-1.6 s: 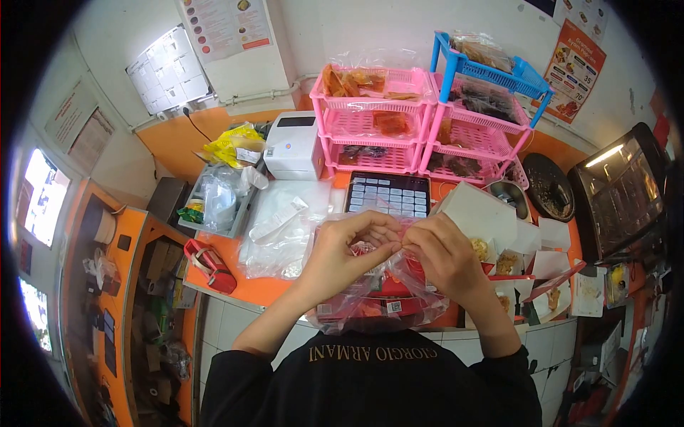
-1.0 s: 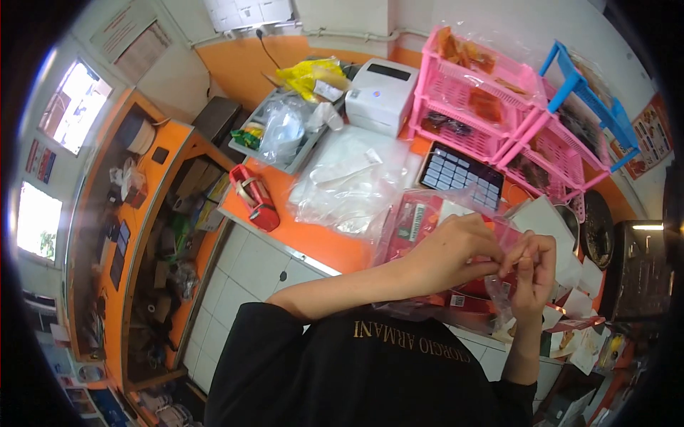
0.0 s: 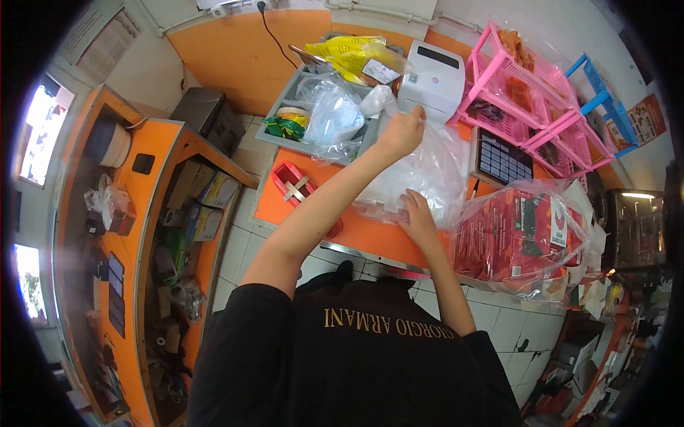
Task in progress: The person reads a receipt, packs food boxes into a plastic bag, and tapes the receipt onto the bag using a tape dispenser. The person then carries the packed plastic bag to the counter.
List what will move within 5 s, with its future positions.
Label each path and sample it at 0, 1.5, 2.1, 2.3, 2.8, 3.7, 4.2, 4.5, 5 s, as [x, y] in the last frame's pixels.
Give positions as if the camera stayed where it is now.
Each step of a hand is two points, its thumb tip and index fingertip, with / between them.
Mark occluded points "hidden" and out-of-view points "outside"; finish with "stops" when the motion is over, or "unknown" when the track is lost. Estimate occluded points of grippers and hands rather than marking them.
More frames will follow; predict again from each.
clear plastic carrier bag: [415, 171] [465, 340] [467, 363] [444, 388] [416, 376] [418, 380] [426, 395] [409, 384] outside
left hand: [420, 123]/[417, 121] [401, 274]/[411, 240] [439, 358]/[442, 351] [419, 396]/[427, 391] [419, 407]/[418, 402] [420, 410]/[418, 406] [421, 403]/[417, 397] [417, 410]/[419, 399] outside
right hand: [406, 208]/[408, 196] [573, 316]/[567, 307] [512, 401]/[511, 395] [487, 419]/[485, 416] [421, 415]/[420, 411] [421, 417]/[420, 413] [452, 425]/[455, 425] [422, 399]/[419, 392] outside

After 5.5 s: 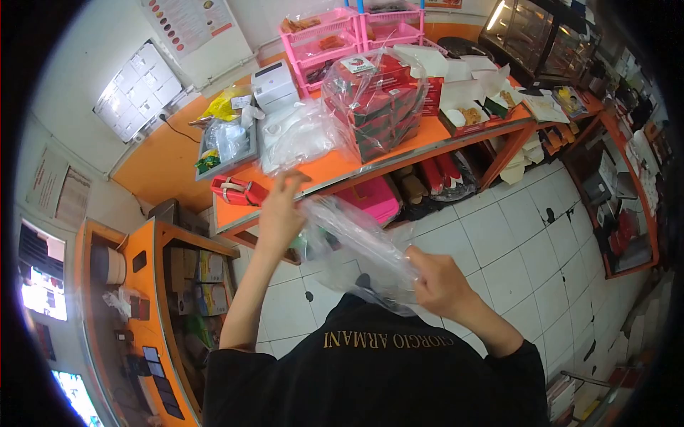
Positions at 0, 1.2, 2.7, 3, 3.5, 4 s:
clear plastic bag of red food boxes: [374, 102] [374, 102] [375, 103] [374, 93] [439, 64] [452, 65]
clear plastic carrier bag: [355, 251] [315, 235] [270, 159] [280, 137] [310, 114] [384, 116]
left hand: [309, 195]/[307, 182] [232, 221]/[227, 203] [225, 170]/[230, 152] [241, 155]/[240, 137] [275, 113]/[273, 82] [365, 119]/[348, 97]
right hand: [409, 279]/[407, 262] [412, 247]/[400, 242] [363, 41]/[375, 51] [355, 29]/[366, 39] outside outside

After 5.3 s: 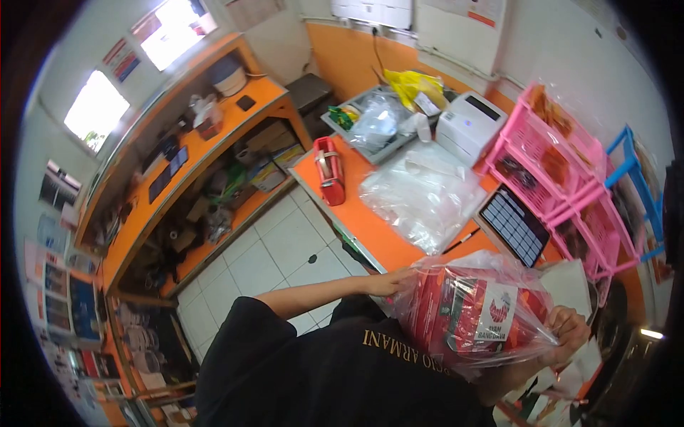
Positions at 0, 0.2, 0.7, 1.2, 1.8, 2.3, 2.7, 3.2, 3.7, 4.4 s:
clear plastic bag of red food boxes: [476, 315] [477, 323] [455, 334] [452, 329] [445, 331] [466, 324] [469, 310] [483, 276] [491, 253] [500, 252]
clear plastic carrier bag: [417, 299] [410, 285] [461, 264] [460, 269] [482, 267] [457, 263] [411, 301] [442, 293] [454, 290] [450, 285]
left hand: [407, 290]/[424, 274] [421, 258]/[427, 253] [466, 281]/[473, 275] [476, 269]/[485, 263] [506, 264]/[507, 261] [400, 250]/[398, 256] [403, 311]/[403, 306] [414, 302]/[416, 300] [449, 332]/[461, 316] [402, 307]/[420, 290]
right hand: [582, 331]/[563, 339] [580, 334]/[561, 343] [523, 348]/[529, 354] [507, 357]/[521, 360] [500, 339]/[512, 350] [565, 263]/[550, 289] [581, 236]/[566, 258] [584, 205]/[578, 203] [575, 160]/[573, 158] [594, 178]/[591, 175]

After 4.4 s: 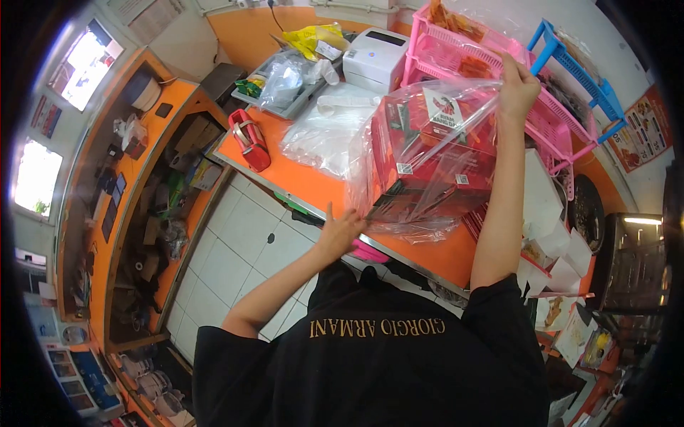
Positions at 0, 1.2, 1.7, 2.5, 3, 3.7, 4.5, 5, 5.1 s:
clear plastic bag of red food boxes: [427, 153] [423, 164] [486, 136] [392, 182] [399, 179] [402, 180] [404, 182] [392, 173] [388, 174]
clear plastic carrier bag: [395, 208] [384, 196] [375, 154] [385, 201] [391, 198] [394, 197] [405, 207] [399, 203] [397, 203]
left hand: [354, 245]/[366, 222] [355, 145]/[352, 141] [359, 130]/[354, 136] [352, 226]/[352, 227] [340, 238]/[341, 239] [344, 235]/[346, 239] [348, 240]/[336, 236] [329, 184]/[320, 171] [333, 180]/[327, 168]
right hand: [504, 53]/[501, 52] [488, 90]/[490, 119] [451, 134]/[469, 176] [446, 224]/[447, 223] [453, 187]/[449, 177] [457, 203]/[456, 200] [464, 217]/[468, 198] [470, 153]/[479, 123] [433, 157]/[441, 126]

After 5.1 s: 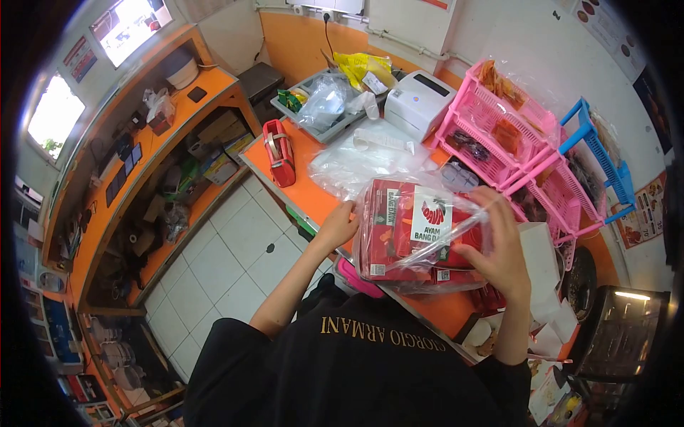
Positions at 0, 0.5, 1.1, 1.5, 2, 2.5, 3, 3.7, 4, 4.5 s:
clear plastic bag of red food boxes: [422, 235] [409, 235] [466, 221] [453, 235] [453, 242] [466, 250] [448, 243] stops
clear plastic carrier bag: [411, 251] [415, 247] [443, 212] [454, 241] [446, 264] [434, 260] [432, 257] [458, 248] [452, 249] [455, 244]
white paper receipt: [385, 144] [385, 144] [385, 144] [385, 144] [385, 144] [385, 144] hidden hidden hidden [367, 107]
left hand: [356, 216]/[352, 203] [355, 193]/[358, 201] [344, 191]/[357, 199] [407, 214]/[422, 218] [412, 245]/[417, 237] [435, 196]/[433, 190] [437, 175]/[433, 183] [474, 139]/[475, 103] [468, 167]/[471, 142] [376, 113]/[372, 114]
right hand: [466, 230]/[480, 204] [477, 203]/[494, 230] [591, 206]/[605, 189] [599, 213]/[608, 204] [564, 193]/[568, 190] [536, 229]/[534, 237] [481, 336]/[478, 320] [568, 289]/[573, 281] [569, 268]/[576, 259] [485, 379]/[488, 360]

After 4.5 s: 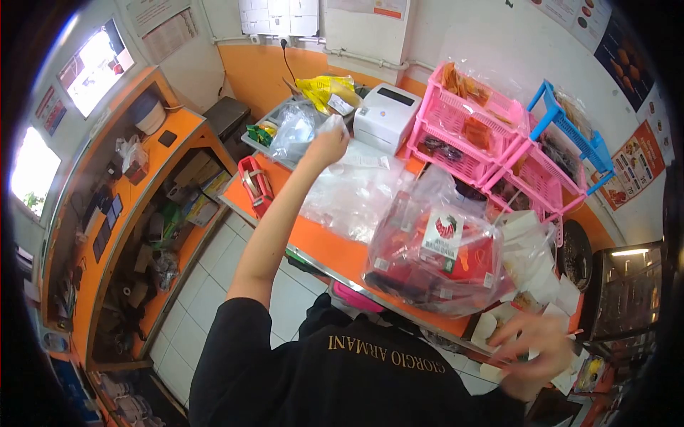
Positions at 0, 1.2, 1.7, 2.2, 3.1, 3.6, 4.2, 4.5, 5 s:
white paper receipt: [337, 130] [289, 227] [262, 270] [237, 254] [254, 238] [255, 237] [228, 195] [233, 179] [239, 178]
left hand: [347, 137]/[343, 138] [275, 237]/[273, 228] [261, 261]/[259, 251] [221, 238]/[243, 230] [241, 214]/[257, 211] [240, 213]/[255, 208] [236, 195]/[234, 191] [239, 182]/[234, 171] [245, 180]/[244, 173]
right hand: [497, 372]/[496, 356] [269, 202]/[273, 200] [255, 256]/[256, 244] [232, 251]/[248, 234] [254, 191]/[257, 196] [258, 195]/[263, 201] stops

